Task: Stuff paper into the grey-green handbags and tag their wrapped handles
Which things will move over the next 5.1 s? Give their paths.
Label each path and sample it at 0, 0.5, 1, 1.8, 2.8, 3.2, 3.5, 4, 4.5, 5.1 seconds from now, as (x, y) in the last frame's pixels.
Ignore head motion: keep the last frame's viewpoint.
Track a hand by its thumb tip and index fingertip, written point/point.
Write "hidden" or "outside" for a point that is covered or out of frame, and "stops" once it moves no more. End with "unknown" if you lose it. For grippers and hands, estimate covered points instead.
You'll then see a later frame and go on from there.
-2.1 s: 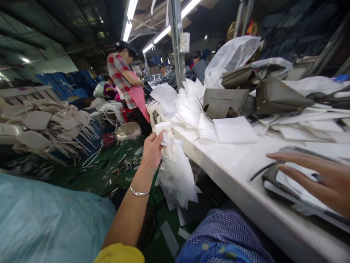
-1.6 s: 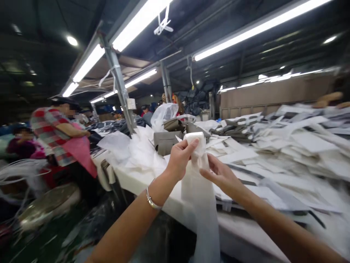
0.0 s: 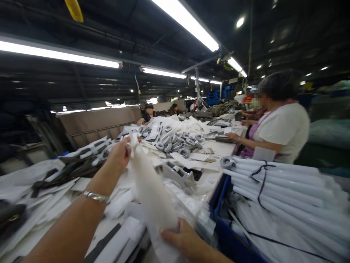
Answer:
bundle of white paper strips: (153, 194) (157, 184) (161, 172) (171, 163) (177, 178) (173, 175) (168, 164) (159, 152) (148, 169) (136, 186)

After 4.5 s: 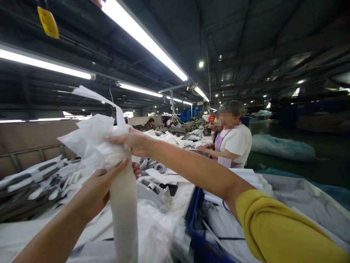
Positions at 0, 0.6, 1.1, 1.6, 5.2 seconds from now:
bundle of white paper strips: (122, 186) (106, 209) (83, 220) (56, 257) hidden
left hand: (130, 160)/(134, 164) (78, 149)/(84, 147) outside outside unknown
right hand: (103, 137)/(106, 137) (104, 230)/(96, 225) outside outside outside

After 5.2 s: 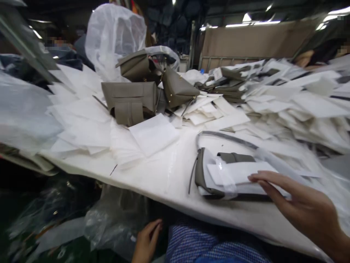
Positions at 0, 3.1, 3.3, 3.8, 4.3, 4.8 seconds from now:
grey-green handbag with white wrapping: (241, 177) (251, 167) (243, 175) stops
left hand: (159, 225)/(164, 221) outside unknown

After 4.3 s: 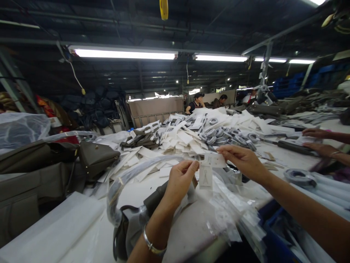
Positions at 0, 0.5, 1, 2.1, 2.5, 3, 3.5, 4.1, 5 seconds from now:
white and brown hang tags on string: (209, 167) (199, 181) (205, 184) (214, 182) (211, 176) (212, 179) (212, 176) (212, 174) (215, 183)
left hand: (199, 161)/(201, 168) (203, 157)/(207, 164) (203, 161)/(205, 166) (212, 176)/(214, 171) (199, 168)/(185, 154) (194, 162)/(196, 157) (204, 175)/(204, 167) (211, 180)/(206, 167) (208, 177)/(204, 179)
right hand: (222, 152)/(216, 151) (211, 186)/(207, 156) (211, 175)/(203, 164) (223, 181)/(210, 161) (217, 180)/(213, 161) (219, 177)/(216, 160) (224, 174)/(220, 158) (222, 174)/(218, 158) (222, 177)/(217, 161)

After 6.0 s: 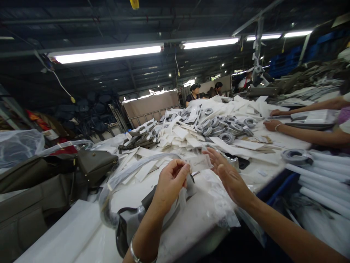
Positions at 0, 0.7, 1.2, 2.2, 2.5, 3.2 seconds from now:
white and brown hang tags on string: (196, 168) (183, 185) (175, 193) (129, 192) (126, 212) (136, 221)
left hand: (191, 164)/(188, 170) (179, 161)/(182, 158) (170, 176)/(168, 157) (116, 196)/(119, 179) (90, 203)/(101, 191) (102, 208)/(100, 192)
right hand: (217, 164)/(207, 151) (204, 187)/(197, 188) (175, 203)/(170, 178) (120, 189)/(125, 199) (119, 222)/(114, 210) (146, 213)/(124, 222)

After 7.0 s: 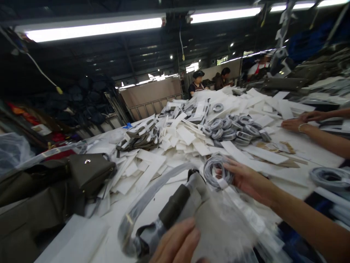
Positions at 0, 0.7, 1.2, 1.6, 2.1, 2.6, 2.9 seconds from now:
grey-green handbag with white wrapping: (172, 216) (172, 216) (172, 216) (172, 219) (160, 220) (159, 226) (159, 229)
coiled wrapped grey strap: (217, 172) (184, 215) (150, 209) (151, 197) (139, 195) (135, 213) (132, 217)
left hand: (204, 242)/(196, 217) (190, 254)/(181, 230) (138, 203)/(148, 205) (145, 200)/(149, 204) (130, 194)/(128, 184) (127, 214)/(120, 202) (122, 219)/(119, 206)
right hand: (222, 165)/(215, 159) (188, 234)/(185, 222) (153, 212)/(154, 206) (147, 230)/(148, 201) (210, 183)/(205, 180) (195, 182)/(195, 179) (196, 175)/(195, 177)

